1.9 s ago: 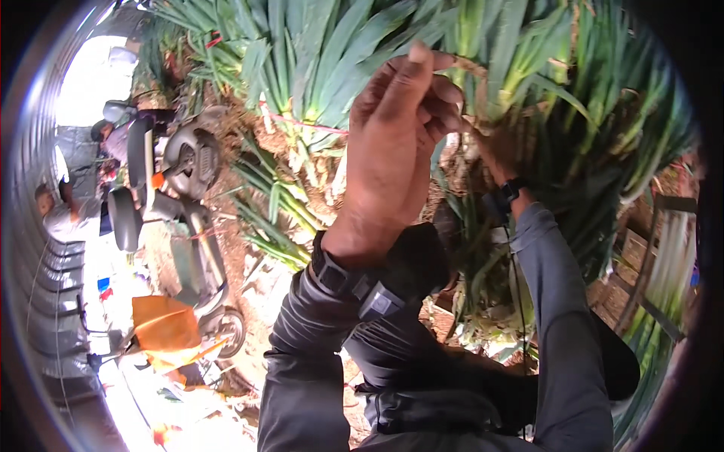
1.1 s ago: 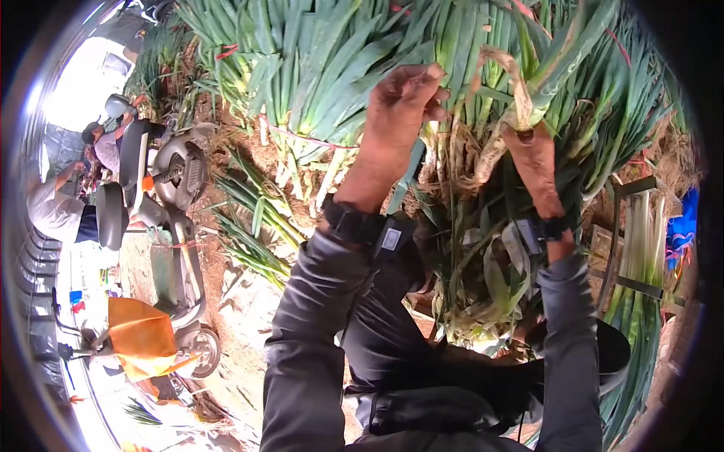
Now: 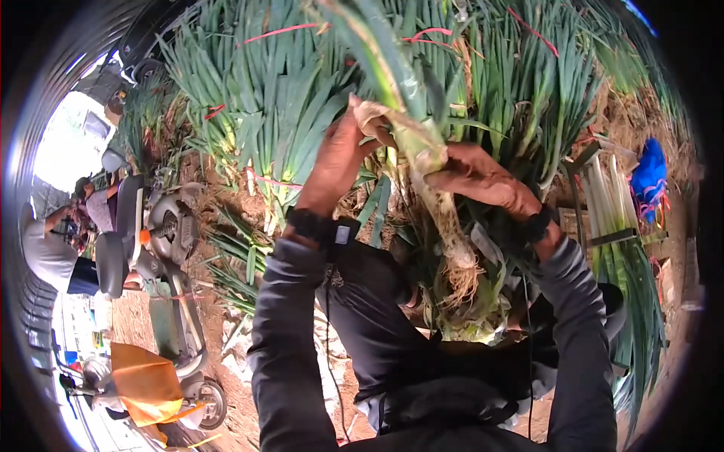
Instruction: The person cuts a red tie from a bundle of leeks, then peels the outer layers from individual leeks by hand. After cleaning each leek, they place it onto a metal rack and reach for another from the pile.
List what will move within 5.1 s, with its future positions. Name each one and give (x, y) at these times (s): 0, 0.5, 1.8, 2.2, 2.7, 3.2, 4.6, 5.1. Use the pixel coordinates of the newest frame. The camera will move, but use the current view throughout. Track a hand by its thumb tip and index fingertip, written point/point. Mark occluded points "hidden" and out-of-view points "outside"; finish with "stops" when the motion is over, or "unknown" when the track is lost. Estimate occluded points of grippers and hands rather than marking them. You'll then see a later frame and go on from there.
large leek with long roots: (416, 138) (422, 138) (405, 134) (414, 133) (371, 121) (365, 119) (401, 105) (436, 120)
left hand: (342, 101)/(372, 105) (405, 115)/(411, 105) (392, 109)/(396, 101) (408, 104)/(409, 95) (356, 97)/(363, 92) (339, 91)/(349, 92) (385, 90)/(390, 88) (426, 99)/(432, 92)
right hand: (434, 183)/(419, 164) (441, 153)/(449, 152) (502, 44)/(487, 53) (423, 148)/(424, 130) (475, 167)/(467, 146) (469, 221)/(480, 204) (506, 218)/(512, 193) (438, 122)/(441, 110)

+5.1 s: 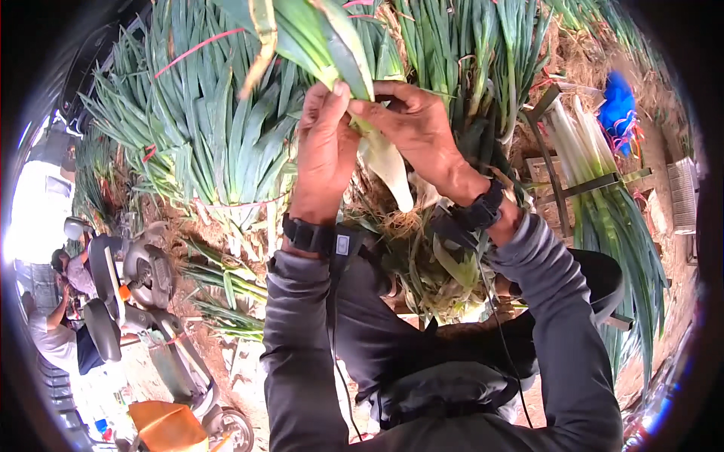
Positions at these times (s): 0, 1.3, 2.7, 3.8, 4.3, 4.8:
large leek with long roots: (356, 107) (287, 113) (298, 107) (309, 131) (272, 132) (307, 131)
left hand: (338, 86)/(346, 75) (272, 98)/(288, 89) (290, 91)/(291, 68) (267, 95)/(303, 82) (215, 111)/(276, 72) (250, 104)/(320, 70)
right hand: (358, 110)/(362, 92) (449, 232)/(453, 230) (389, 162)/(379, 167) (417, 207)/(423, 205) (449, 240)/(454, 223) (398, 191)/(396, 172)

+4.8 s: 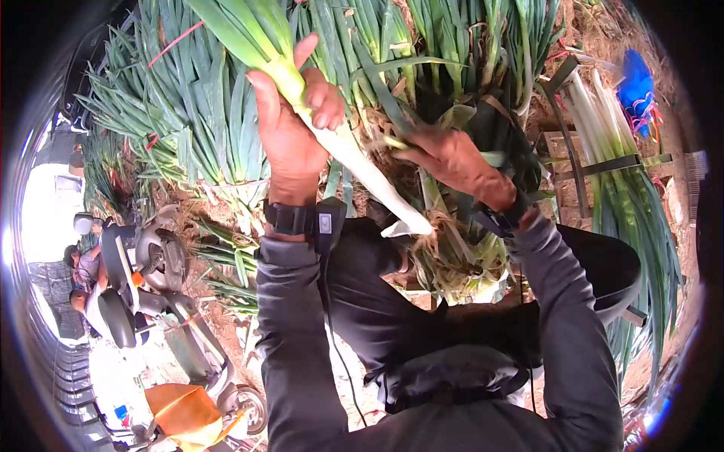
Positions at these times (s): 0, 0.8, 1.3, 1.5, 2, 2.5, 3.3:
large leek with long roots: (305, 104) (312, 89) (317, 88) (328, 84) (325, 86) (285, 106) (280, 106)
left hand: (242, 80)/(317, 39) (297, 60)/(294, 62) (293, 59)/(301, 54) (301, 61)/(325, 41) (269, 64)/(330, 31) (219, 92)/(298, 32) (212, 92)/(254, 53)
right hand: (411, 165)/(409, 145) (377, 137)/(375, 123) (386, 131)/(389, 123) (393, 125)/(401, 119) (400, 144)/(403, 152) (463, 169)/(464, 171) (418, 190)/(418, 173)

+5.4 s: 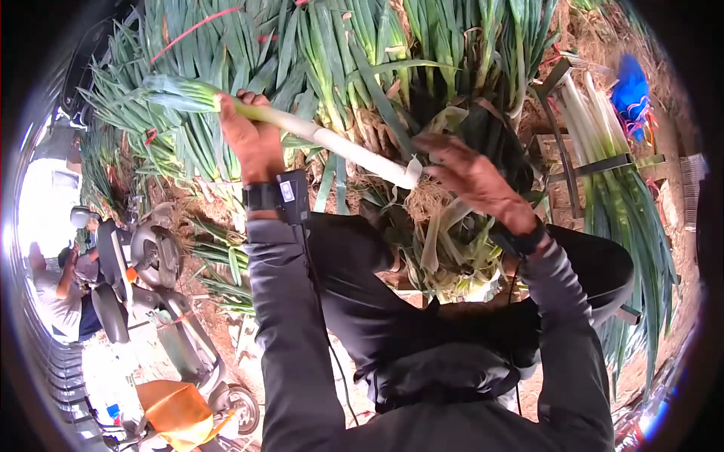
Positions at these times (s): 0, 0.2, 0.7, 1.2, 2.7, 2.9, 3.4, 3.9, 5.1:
large leek with long roots: (271, 115) (273, 122) (275, 119) (261, 100) (268, 114) (268, 112) (283, 115) (288, 112) (291, 91)
left hand: (222, 93)/(233, 93) (219, 101)/(233, 99) (217, 111)/(229, 108) (232, 80)/(222, 78) (198, 106)/(229, 76) (196, 105)/(225, 77) (206, 99)/(229, 86) (215, 89)/(236, 85) (262, 73)/(242, 76)
right hand: (440, 176)/(432, 158) (428, 181)/(424, 172) (444, 179)/(421, 160) (435, 183)/(437, 163) (468, 154)/(465, 156) (451, 166)/(455, 148) (406, 188)/(411, 172) (409, 184)/(410, 168) (430, 176)/(422, 165)

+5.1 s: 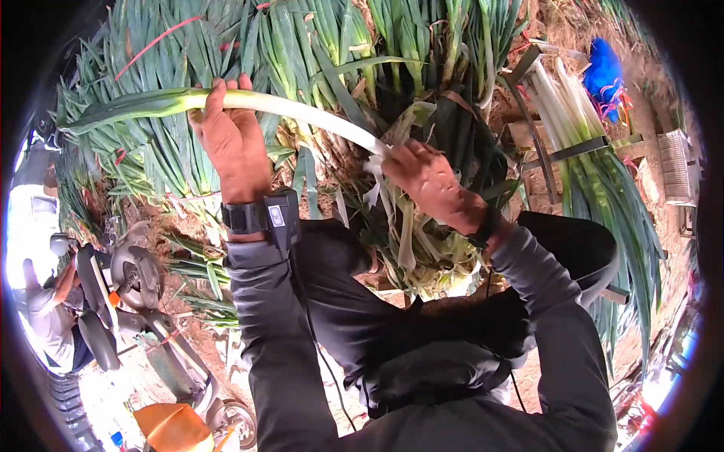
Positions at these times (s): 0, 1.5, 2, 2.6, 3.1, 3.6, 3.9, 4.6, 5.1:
large leek with long roots: (251, 101) (241, 113) (336, 80) (653, 122) (605, 163) (605, 154) (588, 134) stops
left hand: (220, 84)/(201, 90) (198, 107)/(198, 107) (285, 58)/(318, 53) (386, 82)/(399, 83) (430, 131)/(427, 137) (456, 168)/(456, 157) (454, 187)/(458, 170) (420, 230)/(434, 185) (441, 237)/(450, 190)
right hand: (400, 175)/(391, 165) (440, 172)/(440, 155) (342, 66)/(327, 56) (647, 139)/(649, 130) (596, 175)/(603, 170) (594, 175)/(594, 159) (621, 141)/(615, 127) (354, 126)/(351, 117) (428, 177)/(430, 177)

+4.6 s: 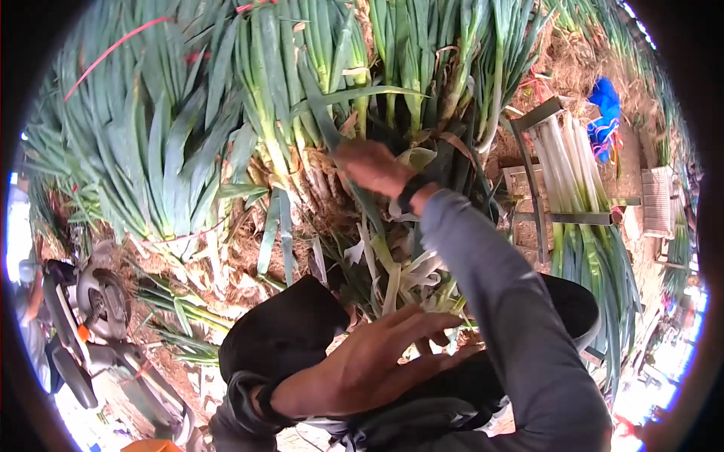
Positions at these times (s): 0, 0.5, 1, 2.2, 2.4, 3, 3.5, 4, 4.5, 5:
leafy leek with pale green stalk: (415, 104) (415, 104) (415, 104) (265, 147) (281, 148) (450, 80) stops
slim leek with muddy base: (361, 111) (361, 111) (361, 111) (361, 111) (361, 111) (361, 111) (361, 111) (364, 125) (395, 167) (492, 296)
left hand: (440, 366)/(461, 317) (462, 374)/(479, 327) (451, 363)/(462, 314) (234, 170)/(235, 125) (283, 173)/(278, 128) (228, 208)/(244, 169) (248, 225)/(272, 197) (288, 224)/(315, 201) (296, 209)/(315, 187) (342, 174)/(334, 163)
right hand: (341, 169)/(338, 157) (415, 225)/(417, 224) (390, 145)/(403, 137) (365, 237)/(362, 208) (363, 258)/(372, 233) (405, 98)/(410, 90) (351, 166)/(361, 163) (366, 160)/(377, 157) (391, 197)/(403, 186) (429, 256)/(439, 259)

